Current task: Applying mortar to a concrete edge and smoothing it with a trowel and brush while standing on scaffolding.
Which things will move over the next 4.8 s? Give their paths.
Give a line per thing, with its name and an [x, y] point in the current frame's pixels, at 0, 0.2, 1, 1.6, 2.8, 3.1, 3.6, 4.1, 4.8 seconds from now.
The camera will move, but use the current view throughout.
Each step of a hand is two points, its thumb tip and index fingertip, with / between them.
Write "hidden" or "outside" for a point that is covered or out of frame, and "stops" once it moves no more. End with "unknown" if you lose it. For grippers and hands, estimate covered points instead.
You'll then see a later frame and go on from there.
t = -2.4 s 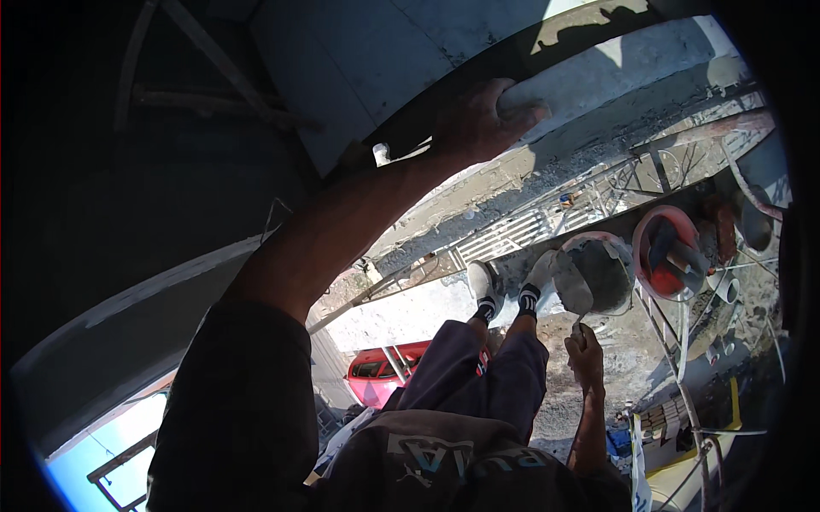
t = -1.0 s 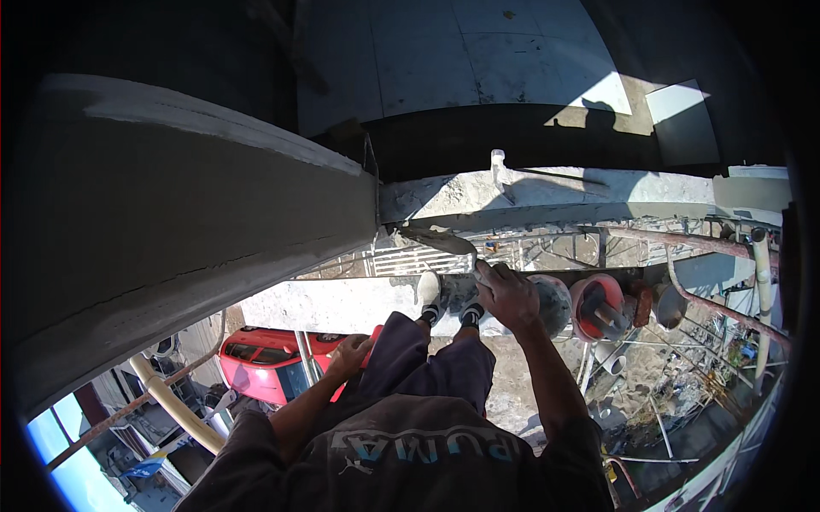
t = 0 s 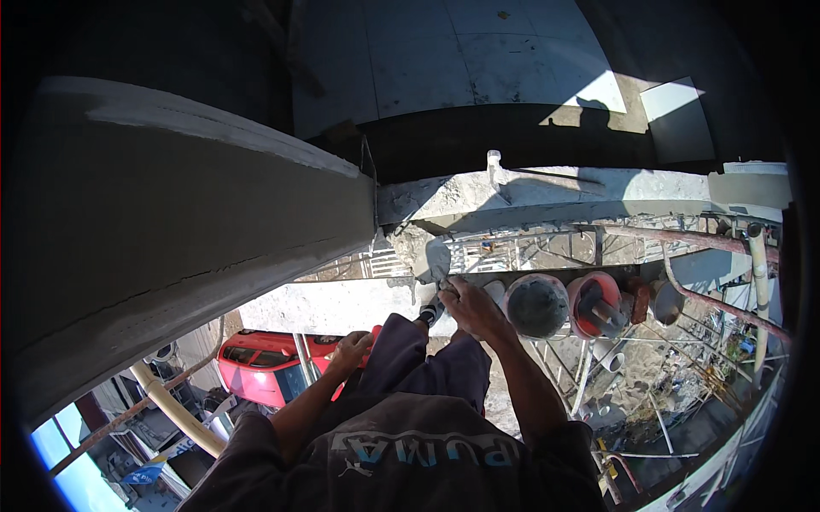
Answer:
metal trowel with wooden handle: [438, 265] [451, 263] [517, 253] [532, 327] [561, 279] [557, 236] [530, 256] [575, 240] [516, 255]
left hand: [370, 335]/[370, 335] [368, 335]/[368, 335] [365, 335]/[364, 336] [375, 347]/[366, 337] [399, 352]/[389, 342] [399, 351]/[389, 342] [400, 349]/[390, 342] [405, 350]/[394, 343] [407, 349]/[396, 341]
right hand: [444, 293]/[453, 285] [465, 289]/[470, 286] [542, 283]/[537, 288] [525, 346]/[529, 347] [568, 310]/[579, 293] [575, 269]/[581, 253] [552, 296]/[553, 282] [600, 271]/[598, 266] [508, 287]/[500, 288]

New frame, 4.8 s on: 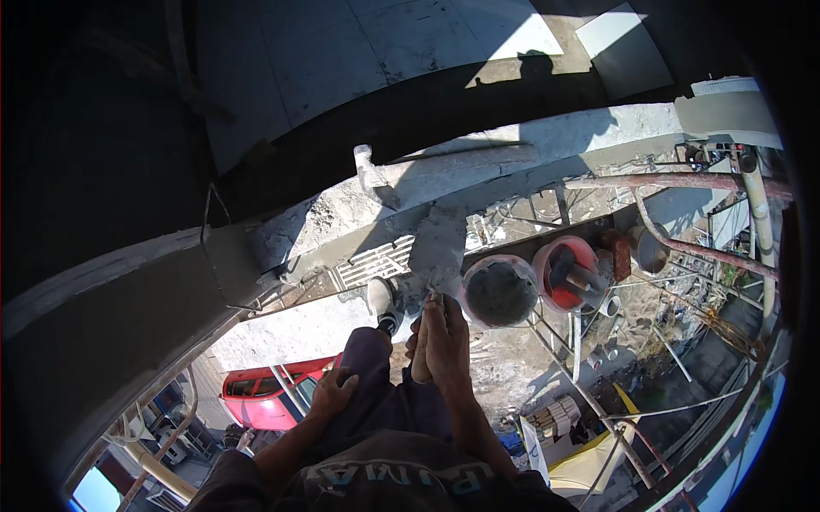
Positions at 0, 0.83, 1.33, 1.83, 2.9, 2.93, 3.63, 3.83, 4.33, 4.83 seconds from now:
metal trowel with wooden handle: [437, 262] [470, 248] [609, 236] [493, 309] [536, 248] [529, 238] [503, 243] [526, 221] [570, 219] [437, 256]
left hand: [356, 378]/[345, 370] [343, 372]/[335, 365] [392, 359]/[384, 335] [545, 135]/[532, 93] [547, 134]/[531, 107] [550, 135]/[533, 109] [552, 138]/[538, 111] [551, 136]/[536, 109] stops
right hand: [433, 305]/[426, 306] [494, 291]/[498, 277] [602, 279]/[599, 275] [483, 321]/[486, 324] [552, 284]/[566, 264] [550, 274]/[561, 254] [535, 289]/[537, 283] [559, 262]/[560, 266] [575, 254]/[563, 265] [428, 301]/[419, 308]

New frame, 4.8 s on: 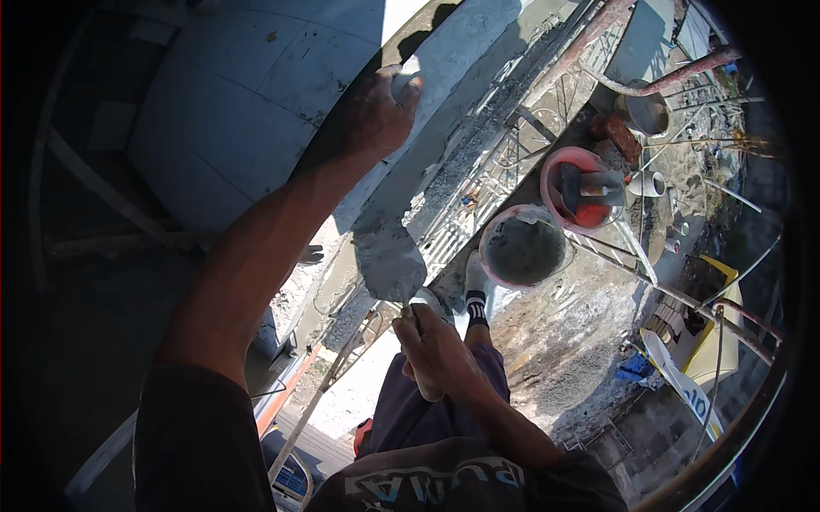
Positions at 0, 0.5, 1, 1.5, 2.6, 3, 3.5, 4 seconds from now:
metal trowel with wooden handle: [395, 271] [436, 240] [582, 87] [532, 265] [569, 176] [507, 122] [545, 124] [465, 146]
left hand: [421, 81]/[395, 70] [420, 82]/[394, 69] [411, 90]/[385, 77] [378, 84]/[363, 79] [398, 95]/[378, 81] [403, 93]/[381, 80] stops
right hand: [404, 320]/[409, 327] [475, 273]/[481, 269] [603, 139]/[599, 131] [526, 286]/[531, 283] [495, 208]/[517, 204] [458, 151]/[460, 149] [562, 166]/[532, 158] [476, 192]/[447, 199]

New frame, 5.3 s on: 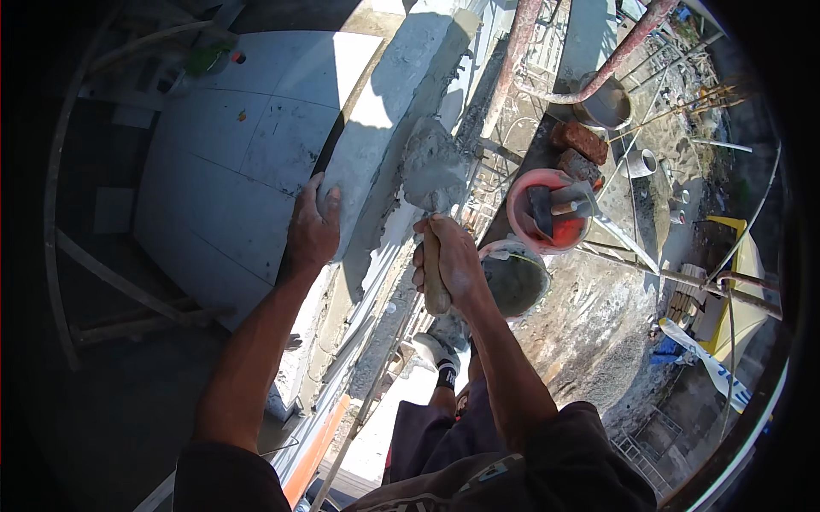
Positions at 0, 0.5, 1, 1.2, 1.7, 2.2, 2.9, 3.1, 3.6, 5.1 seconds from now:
metal trowel with wooden handle: [433, 182] [408, 195] [398, 296] [469, 309] [513, 301] [493, 301] [440, 123] [471, 110] [433, 138] [480, 305]
left hand: [336, 192]/[319, 176] [332, 193]/[317, 177] [332, 192]/[317, 178] [317, 190]/[305, 178] [296, 190]/[290, 181] [314, 199]/[306, 185] [331, 202]/[316, 187] [331, 203]/[316, 187] [332, 204]/[316, 186] [284, 190]/[280, 179]
right hand: [437, 223]/[416, 237] [415, 222]/[396, 238] [411, 335]/[400, 341] [462, 352]/[468, 349] [503, 319]/[511, 318] [492, 328]/[492, 329] [390, 148]/[401, 151] [448, 138]/[440, 146] [445, 163]/[427, 177] [485, 326]/[490, 325]

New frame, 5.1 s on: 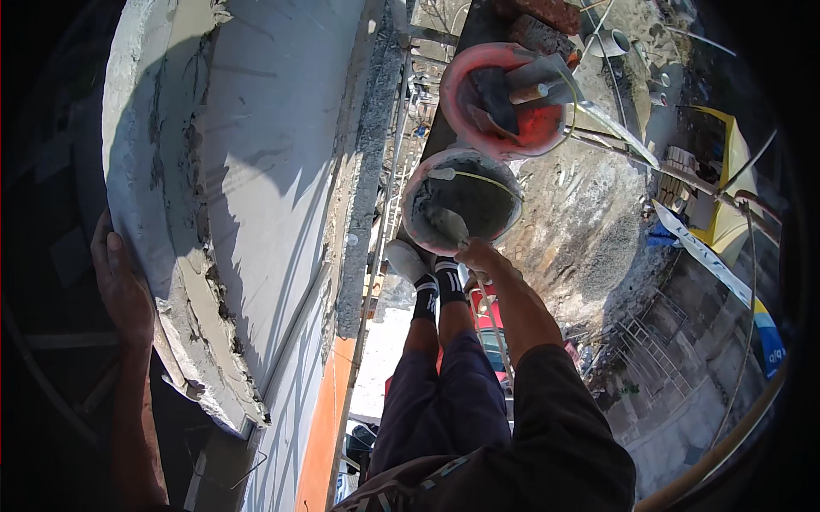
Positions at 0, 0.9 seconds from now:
metal trowel with wooden handle: [451, 228] outside
left hand: [106, 235]/[114, 208] [169, 212]/[147, 193]
right hand: [461, 255]/[468, 251] [182, 19]/[222, 6]

